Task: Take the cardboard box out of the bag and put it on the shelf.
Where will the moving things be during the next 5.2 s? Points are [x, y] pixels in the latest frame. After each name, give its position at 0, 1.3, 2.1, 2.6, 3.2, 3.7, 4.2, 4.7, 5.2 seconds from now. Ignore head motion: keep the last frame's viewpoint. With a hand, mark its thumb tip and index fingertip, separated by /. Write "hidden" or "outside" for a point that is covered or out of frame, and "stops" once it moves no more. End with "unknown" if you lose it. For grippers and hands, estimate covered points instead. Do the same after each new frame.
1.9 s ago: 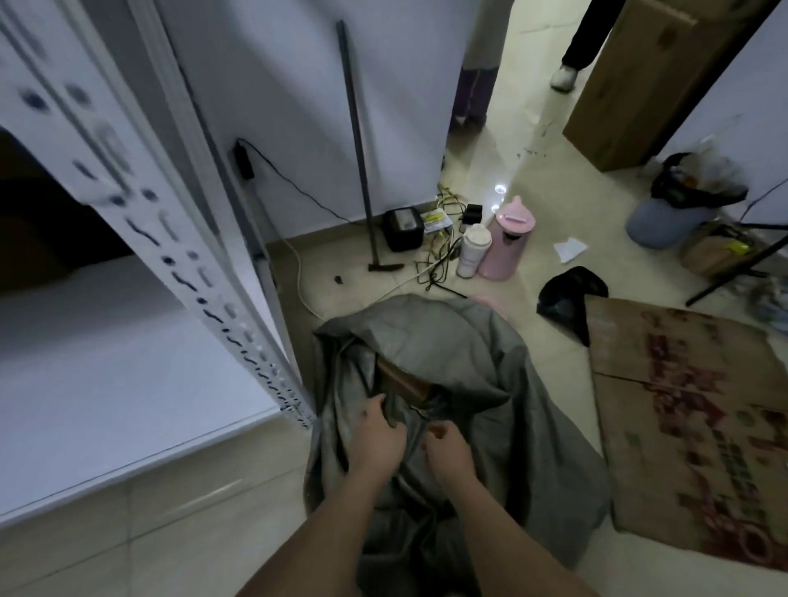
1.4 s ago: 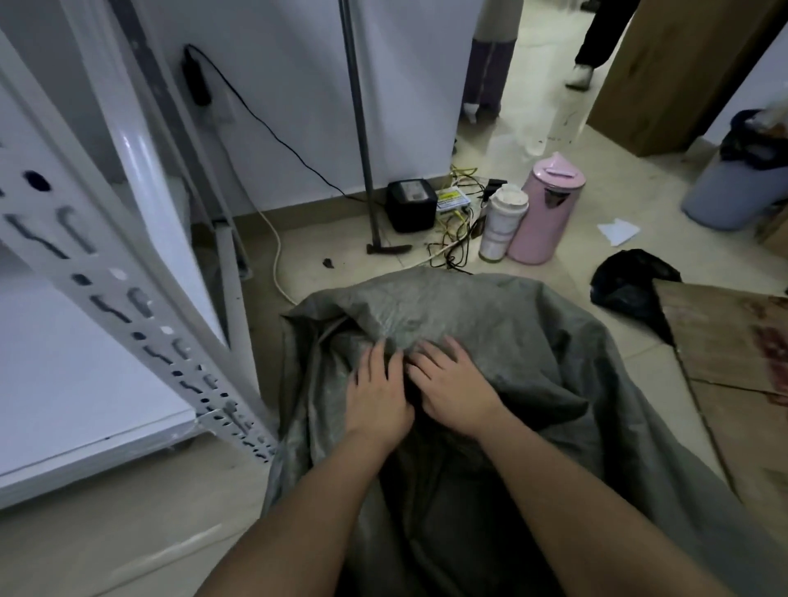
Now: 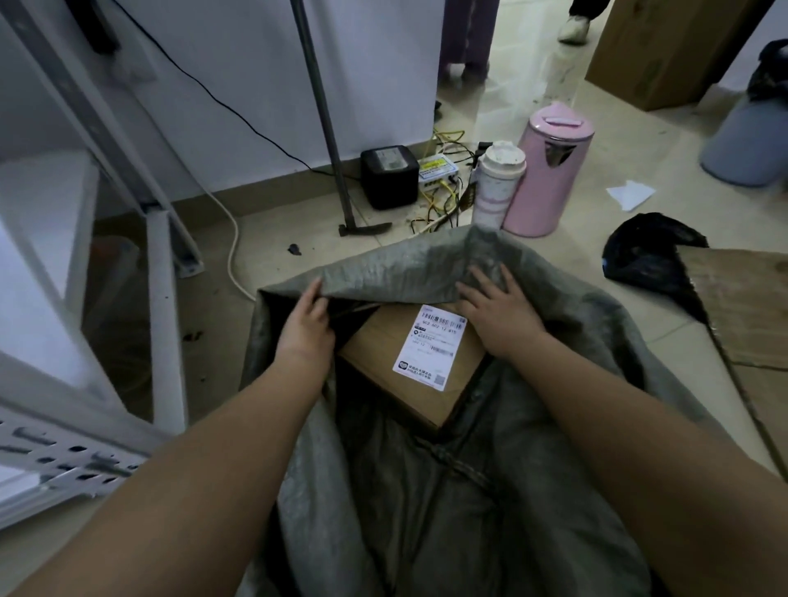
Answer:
gray-green woven sack: [462, 431] [477, 436] [485, 389] stops
wide cardboard box marked 6-3: [415, 361] [415, 361] [417, 381] [416, 383] [402, 415] [394, 392] hidden hidden hidden
left hand: [332, 349]/[335, 320] [346, 336]/[345, 290] [378, 377]/[336, 350] [336, 353]/[326, 358] [271, 386]/[295, 392] [263, 371]/[291, 384] unknown
right hand: [469, 315]/[451, 292] [422, 327]/[419, 281] [462, 332]/[492, 337] [491, 317]/[501, 329] [510, 295]/[477, 329] [485, 309]/[432, 351] unknown

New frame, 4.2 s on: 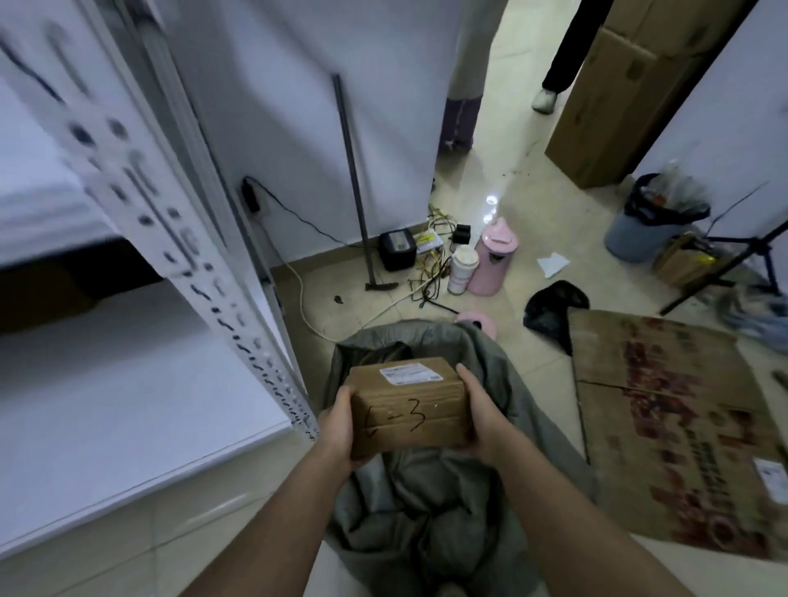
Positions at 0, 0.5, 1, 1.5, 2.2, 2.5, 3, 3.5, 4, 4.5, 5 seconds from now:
wide cardboard box marked 6-3: [408, 404] [402, 510] outside hidden hidden outside outside outside outside outside outside
left hand: [359, 378]/[365, 398] [268, 409]/[300, 467] unknown
right hand: [454, 361]/[428, 387] [506, 402]/[487, 462] outside unknown

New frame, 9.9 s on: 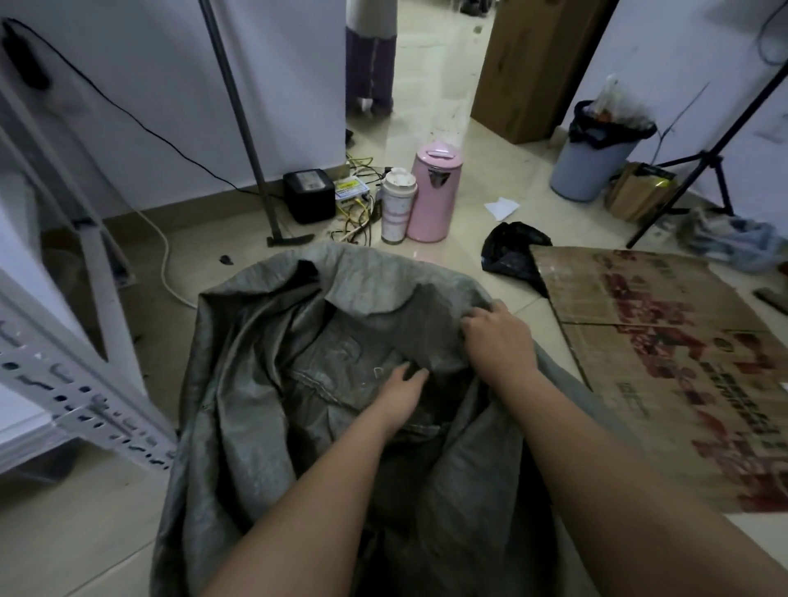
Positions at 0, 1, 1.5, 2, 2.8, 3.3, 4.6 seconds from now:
gray-green woven sack: [382, 425] [391, 435] [417, 445] [413, 448] [409, 420] [430, 381] [426, 444]
small cardboard box marked 6-2: hidden hidden hidden hidden [491, 337] [491, 337] [408, 371]
left hand: [425, 369]/[409, 362] [455, 294]/[446, 293] [499, 352]/[486, 313] [470, 400]/[483, 356] [462, 401]/[477, 369] [421, 293]/[428, 261] [407, 372]/[377, 328]
right hand: [461, 325]/[462, 326] [460, 472]/[456, 418] unknown

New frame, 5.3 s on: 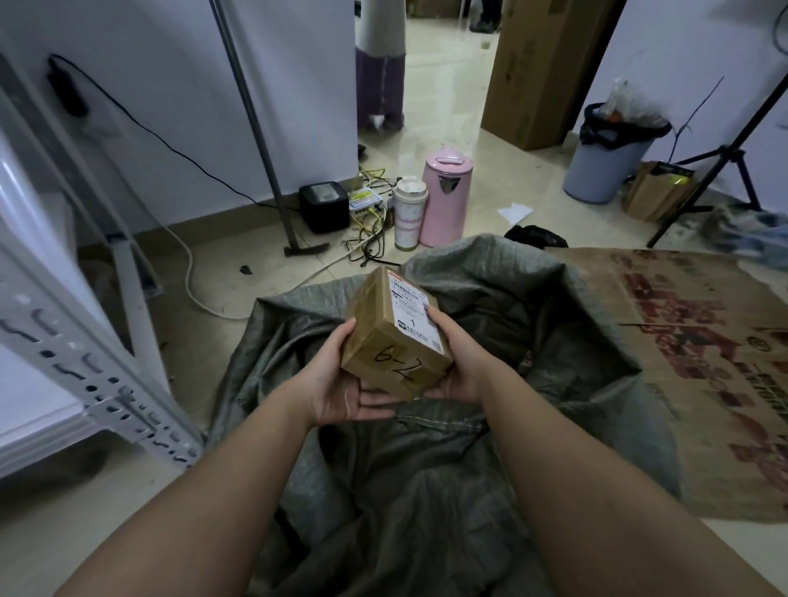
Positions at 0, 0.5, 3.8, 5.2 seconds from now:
small cardboard box marked 6-2: [396, 335] [405, 351] hidden hidden
left hand: [359, 320]/[400, 361] [363, 323]/[371, 350] unknown

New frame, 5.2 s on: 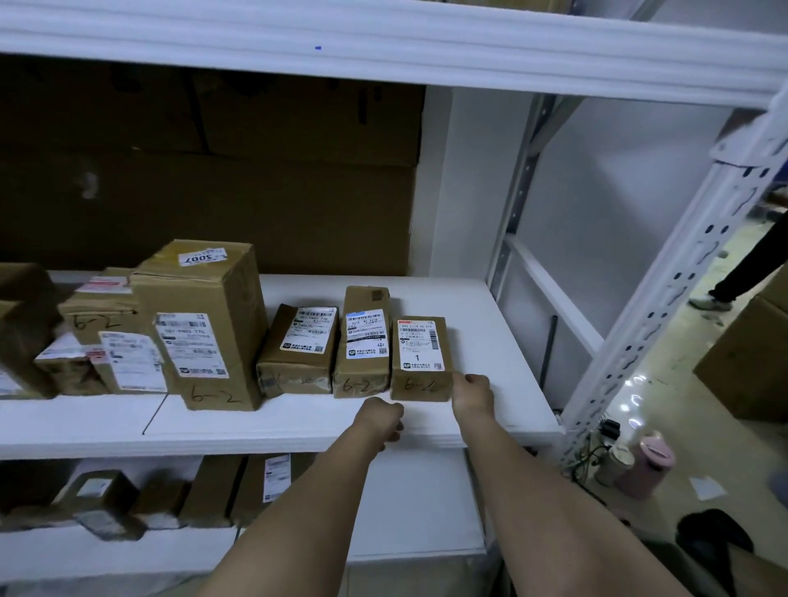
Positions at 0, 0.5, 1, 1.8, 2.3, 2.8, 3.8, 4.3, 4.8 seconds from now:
gray-green woven sack: [653, 572] [653, 572] [653, 572] outside outside outside outside stops
left hand: [398, 408]/[400, 414] [483, 461]/[484, 471] [679, 548]/[664, 552] outside outside outside outside outside outside
right hand: [454, 372]/[457, 383] [530, 455]/[523, 472] [731, 572]/[723, 585] outside outside outside outside outside outside

